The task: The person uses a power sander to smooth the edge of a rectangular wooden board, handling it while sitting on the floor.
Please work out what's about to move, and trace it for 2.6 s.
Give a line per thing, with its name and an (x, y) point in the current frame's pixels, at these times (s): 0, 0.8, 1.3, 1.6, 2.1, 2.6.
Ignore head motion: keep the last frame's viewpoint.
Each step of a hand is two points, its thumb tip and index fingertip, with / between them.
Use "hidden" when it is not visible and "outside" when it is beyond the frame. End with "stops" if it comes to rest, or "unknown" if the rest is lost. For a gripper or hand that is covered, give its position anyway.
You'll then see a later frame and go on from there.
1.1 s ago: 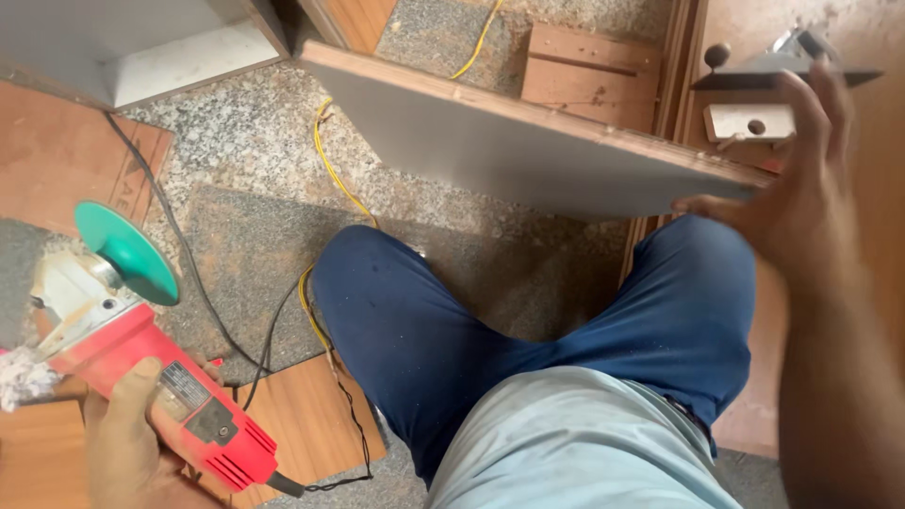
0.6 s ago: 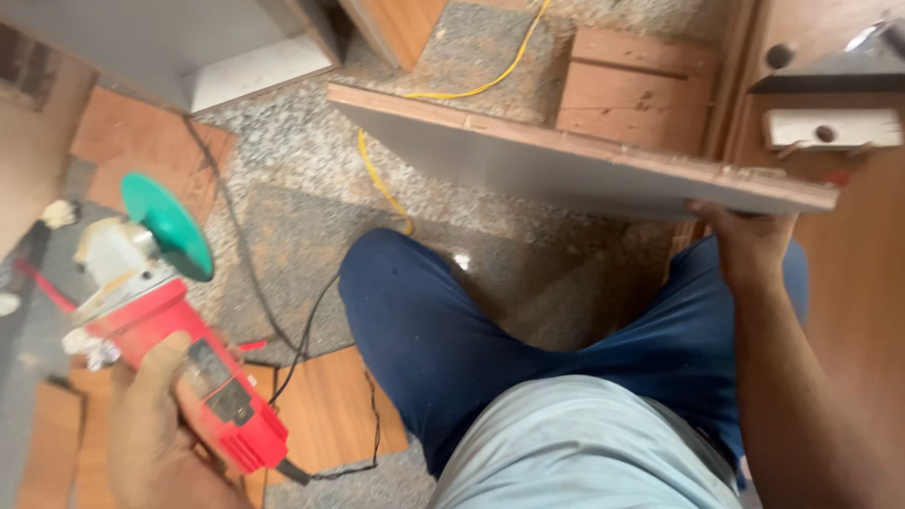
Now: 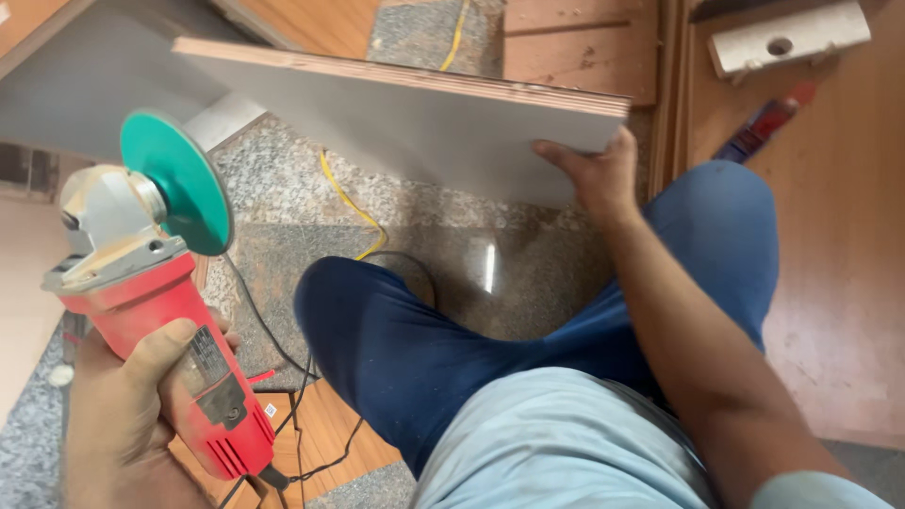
red power sander with green disc: (163, 314) (429, 205) (322, 185) (245, 171) (301, 205) (262, 197)
grey laminated plywood board: (417, 120) (360, 124) (410, 152) (395, 139) (401, 147) (393, 142)
left hand: (185, 329)/(172, 284) (469, 249)/(452, 195) (361, 196)/(345, 185) (286, 173)/(275, 170) (337, 224)/(325, 202) (298, 206)/(281, 202)
right hand: (536, 144)/(552, 123) (536, 134)/(529, 142) (494, 163)/(514, 145) (499, 162)/(517, 144) (495, 165)/(515, 150) (493, 167)/(513, 151)

